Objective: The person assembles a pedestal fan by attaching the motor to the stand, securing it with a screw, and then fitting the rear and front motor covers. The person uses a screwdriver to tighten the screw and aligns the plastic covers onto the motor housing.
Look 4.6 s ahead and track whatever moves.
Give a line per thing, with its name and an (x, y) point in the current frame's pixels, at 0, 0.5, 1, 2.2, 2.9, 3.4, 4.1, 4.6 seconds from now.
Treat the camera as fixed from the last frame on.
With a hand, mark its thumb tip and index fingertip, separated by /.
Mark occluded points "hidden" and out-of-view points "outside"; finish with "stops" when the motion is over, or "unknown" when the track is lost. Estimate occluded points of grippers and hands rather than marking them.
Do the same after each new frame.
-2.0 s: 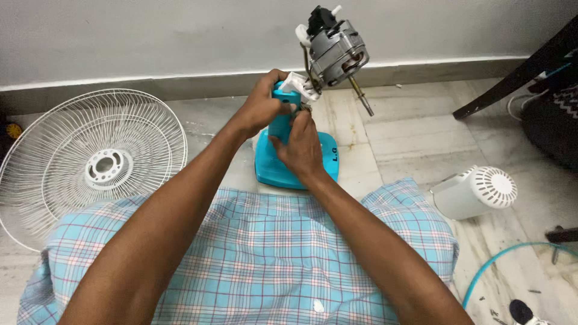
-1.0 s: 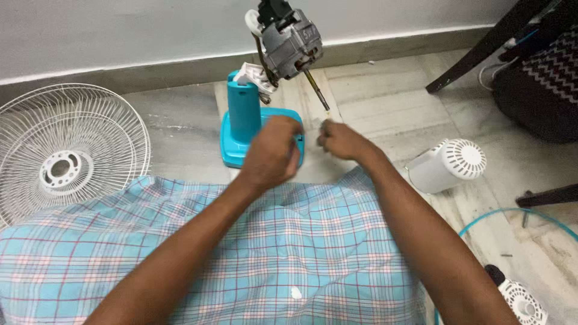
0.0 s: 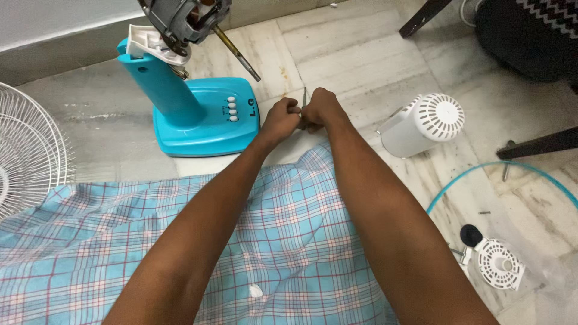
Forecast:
turquoise fan stand with motor: (163, 79) (163, 79) (163, 79) (163, 79) (163, 79) (200, 82) (169, 83) (171, 76)
screw with white wing head: hidden hidden hidden hidden (283, 39) (253, 79) (202, 88) (202, 97)
green-handled screwdriver: (304, 103) (311, 116) stops
left hand: (295, 117)/(294, 102) (307, 113)/(307, 93) (462, 164)/(462, 141) (505, 169)/(489, 142) (241, 50)/outside (239, 45)/outside (131, 23)/(152, 15) outside
right hand: (300, 123)/(310, 118) (307, 95)/(325, 91) (448, 172)/(447, 162) (490, 172)/(500, 148) (274, 45)/(269, 42) (246, 84)/(245, 78) (171, 108)/(191, 91) (172, 101)/(195, 102)

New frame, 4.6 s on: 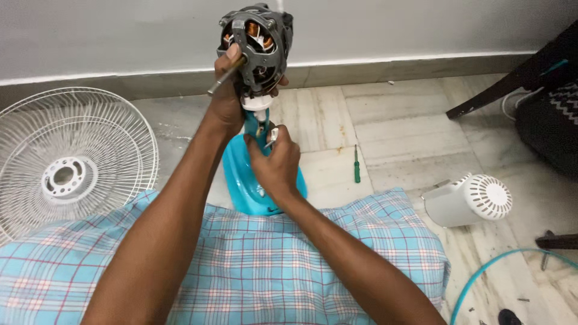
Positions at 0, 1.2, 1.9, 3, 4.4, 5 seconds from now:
screw with white wing head: (273, 137) (283, 117) (281, 125) (283, 116) (285, 110) (280, 113)
left hand: (232, 48)/(276, 59) (260, 68)/(273, 61) (267, 75)/(272, 72) (262, 69)/(270, 68) (253, 65)/(268, 64) (251, 64)/(267, 64)
right hand: (246, 137)/(266, 141) (257, 139)/(266, 111) (257, 139)/(271, 124) (287, 108)/(281, 103) (285, 114)/(283, 105) (282, 102)/(275, 103)

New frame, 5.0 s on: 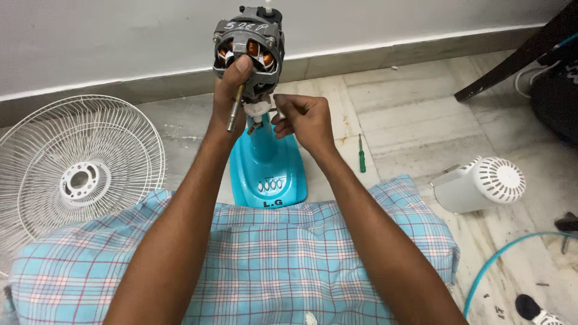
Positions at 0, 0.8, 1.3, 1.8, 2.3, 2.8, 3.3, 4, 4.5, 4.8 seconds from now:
left hand: (244, 63)/(262, 62) (247, 69)/(260, 61) (249, 71)/(260, 61) (253, 72)/(264, 68) (248, 64)/(262, 60) (249, 66)/(264, 62) (253, 67)/(267, 62) stops
right hand: (279, 99)/(273, 101) (284, 92)/(283, 111) (286, 108)/(282, 107) (285, 90)/(284, 110) (289, 108)/(282, 106) (289, 105)/(285, 105) (284, 107)/(278, 111) (286, 102)/(302, 116) (279, 99)/(277, 112) (284, 109)/(280, 118)

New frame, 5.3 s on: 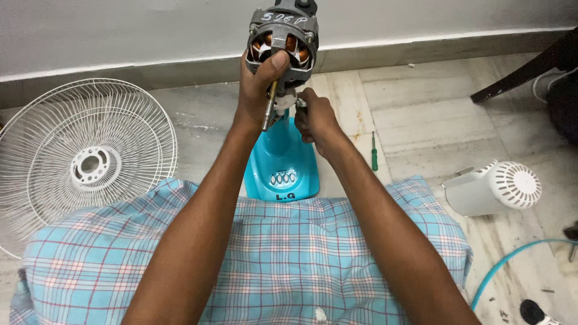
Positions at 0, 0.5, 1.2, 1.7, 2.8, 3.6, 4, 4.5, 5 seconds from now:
left hand: (280, 60)/(290, 55) (278, 57)/(291, 53) (262, 58)/(278, 51) (274, 68)/(284, 61) (277, 66)/(287, 60) (277, 67)/(286, 64) (279, 67)/(285, 70) (275, 66)/(286, 62) (280, 65)/(286, 68)
right hand: (302, 91)/(307, 114) (302, 96)/(298, 105) (304, 101)/(297, 95) (302, 84)/(305, 115) (303, 95)/(303, 106) (303, 106)/(297, 93) (302, 93)/(309, 117) (306, 105)/(303, 89) (304, 92)/(305, 119)

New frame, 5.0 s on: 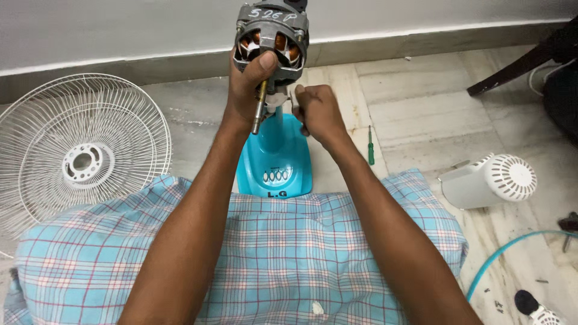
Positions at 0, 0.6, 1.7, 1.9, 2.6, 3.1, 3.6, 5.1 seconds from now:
turquoise fan stand with motor: (273, 111) (268, 111) (269, 110) (270, 108) (260, 114) (258, 105) (263, 123) (263, 127)
screw with white wing head: (294, 97) (292, 100) (292, 97) (292, 97) (300, 99) (288, 109) (286, 118) (264, 117)
left hand: (268, 58)/(275, 61) (265, 57)/(275, 58) (265, 55)/(279, 49) (269, 55)/(282, 52) (199, 53)/(225, 35) (121, 45)/(212, 21) (146, 106)/(204, 78) (149, 110)/(221, 81)
right hand: (296, 86)/(297, 113) (300, 108)/(297, 92) (297, 86)/(293, 91) (290, 100)/(287, 88) (303, 85)/(289, 95) (267, 138)/(279, 102) (274, 149)/(281, 113) (262, 127)/(263, 108)

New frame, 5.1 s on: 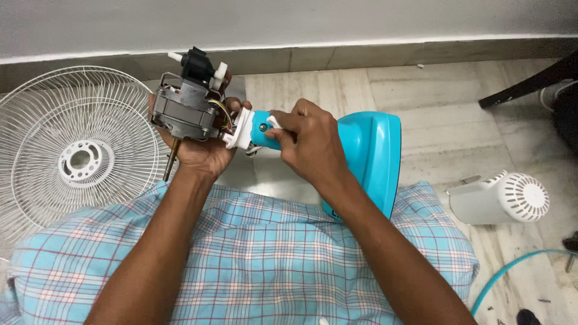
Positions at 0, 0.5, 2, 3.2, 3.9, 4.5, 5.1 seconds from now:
screw with white wing head: (273, 123) (278, 126) (273, 122) (299, 104) (291, 128) stops
left hand: (147, 109)/(226, 80) (146, 107)/(228, 79) (146, 129)/(203, 84) (148, 130)/(211, 88) (174, 128)/(208, 92) (183, 132)/(200, 100) (183, 136)/(196, 105)
right hand: (269, 133)/(272, 114) (265, 137)/(275, 106) (269, 119)/(285, 139) (292, 102)/(299, 111) (272, 155)/(286, 121) (268, 155)/(281, 120) (266, 155)/(280, 120)

